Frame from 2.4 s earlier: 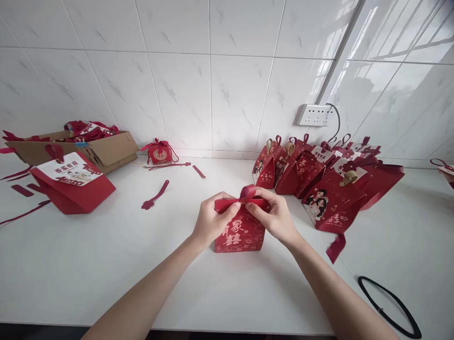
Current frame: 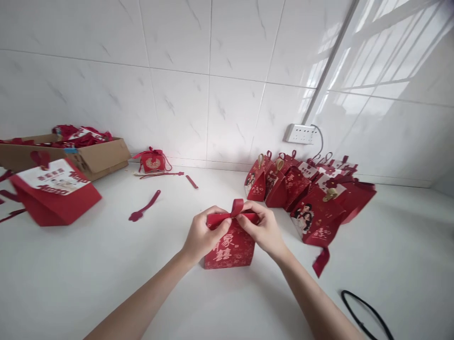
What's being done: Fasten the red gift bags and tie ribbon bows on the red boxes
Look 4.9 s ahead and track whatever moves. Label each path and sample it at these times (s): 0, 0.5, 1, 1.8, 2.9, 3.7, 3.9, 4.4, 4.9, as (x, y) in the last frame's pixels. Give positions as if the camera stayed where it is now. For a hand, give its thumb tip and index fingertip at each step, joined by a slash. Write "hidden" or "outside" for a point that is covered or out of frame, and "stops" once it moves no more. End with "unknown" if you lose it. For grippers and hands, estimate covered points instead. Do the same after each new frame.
red gift bag with gold characters: (230, 243) (228, 244) (231, 243) (232, 245) (225, 226) (226, 236) (227, 237) (227, 238) (231, 241)
left hand: (229, 219)/(228, 223) (229, 219)/(223, 221) (228, 219)/(226, 223) (229, 220)/(227, 223) (219, 211)/(220, 209) (223, 211)/(217, 206) (224, 212)/(218, 213) (222, 213)/(216, 216) (221, 223)/(223, 227)
right hand: (237, 217)/(235, 217) (235, 215)/(231, 214) (237, 216)/(234, 217) (238, 221)/(235, 218) (237, 214)/(238, 204) (237, 214)/(233, 215) (234, 215)/(234, 218) (232, 212)/(231, 218) (245, 227)/(244, 228)

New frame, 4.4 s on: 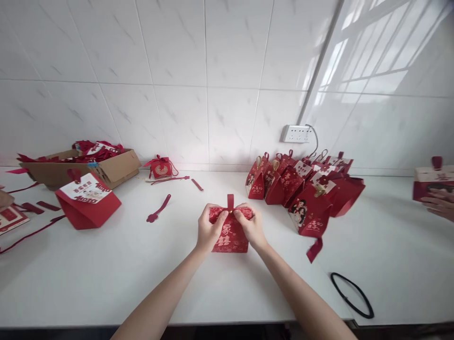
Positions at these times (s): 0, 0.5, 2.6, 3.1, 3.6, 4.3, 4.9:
red gift bag with gold characters: (231, 231) (234, 234) hidden hidden hidden outside outside
left hand: (225, 211)/(220, 214) (224, 220)/(227, 223) (355, 293)/(365, 298) unknown
right hand: (233, 210)/(233, 215) (245, 222)/(244, 222) unknown

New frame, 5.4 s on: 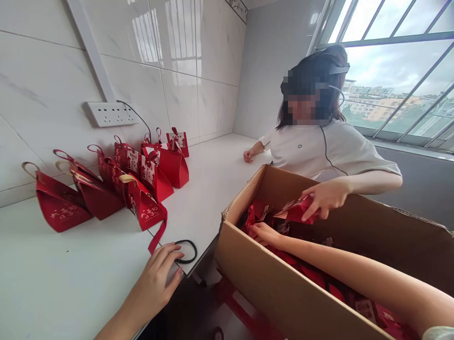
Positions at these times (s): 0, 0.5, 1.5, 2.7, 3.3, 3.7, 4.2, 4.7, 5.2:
red gift bag with gold characters: (254, 220) (256, 222) (402, 261) hidden hidden hidden hidden hidden hidden
left hand: (178, 267)/(184, 257) (176, 266)/(181, 257) (176, 264)/(182, 252) (166, 270)/(175, 264) unknown

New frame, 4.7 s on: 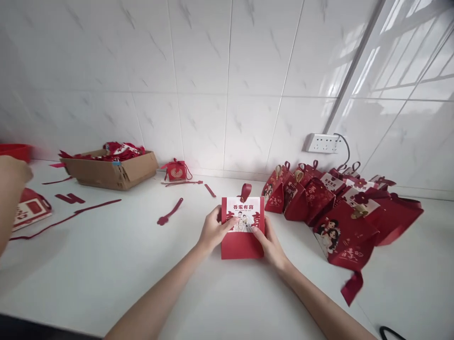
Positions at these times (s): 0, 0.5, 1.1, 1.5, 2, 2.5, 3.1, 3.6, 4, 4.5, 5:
red gift box with white wedding card: (243, 228) (253, 246) (261, 246) (261, 244) (257, 245) (258, 244) (260, 245) stops
left hand: (237, 217)/(233, 211) (249, 243)/(247, 227) (261, 222)/(258, 221) (260, 224)/(253, 219) (259, 225)/(254, 219) (260, 225)/(257, 219) (260, 226)/(257, 224) (259, 225)/(259, 221) (260, 226)/(259, 225) stops
right hand: (255, 223)/(252, 214) (266, 222)/(272, 207) (263, 229)/(264, 220) (267, 229)/(276, 219) (270, 229)/(274, 231) (268, 226)/(265, 226) (266, 223)/(267, 226) (267, 222)/(266, 228) (267, 223)/(267, 230) stops

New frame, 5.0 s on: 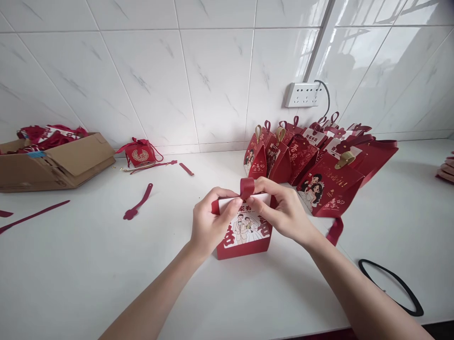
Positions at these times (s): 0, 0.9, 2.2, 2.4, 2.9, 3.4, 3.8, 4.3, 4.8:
red gift box with white wedding card: (243, 227) (244, 228) (244, 228) (228, 206) (236, 227) (241, 227) (232, 219) (241, 203) (244, 191)
left hand: (239, 199)/(237, 200) (242, 202)/(240, 204) (237, 201)/(236, 202) (223, 203)/(225, 188) (223, 196)/(220, 188) (232, 197)/(229, 196) (220, 190)/(218, 191) (229, 202)/(230, 197) (247, 225)/(247, 199)
right hand: (249, 199)/(247, 203) (249, 200)/(246, 201) (247, 194)/(250, 191) (234, 213)/(242, 188) (254, 187)/(249, 199) (252, 184)/(253, 199) (238, 196)/(236, 198) (252, 184)/(250, 182) (244, 208)/(246, 170)

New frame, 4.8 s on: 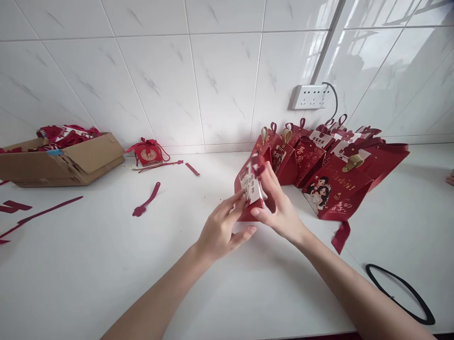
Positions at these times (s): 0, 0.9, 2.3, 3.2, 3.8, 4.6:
red gift box with white wedding card: (250, 191) (243, 206) (237, 199) (235, 197) (239, 197) (237, 201)
left hand: (253, 224)/(252, 198) (228, 198)/(223, 198) (226, 192)/(228, 183) (226, 197)/(230, 190) (228, 198)/(228, 201) (222, 190)/(222, 192)
right hand: (251, 207)/(252, 170) (261, 181)/(258, 173) (255, 188)/(258, 192) (252, 196)/(249, 195) (252, 192)/(247, 195) (251, 191)/(248, 190)

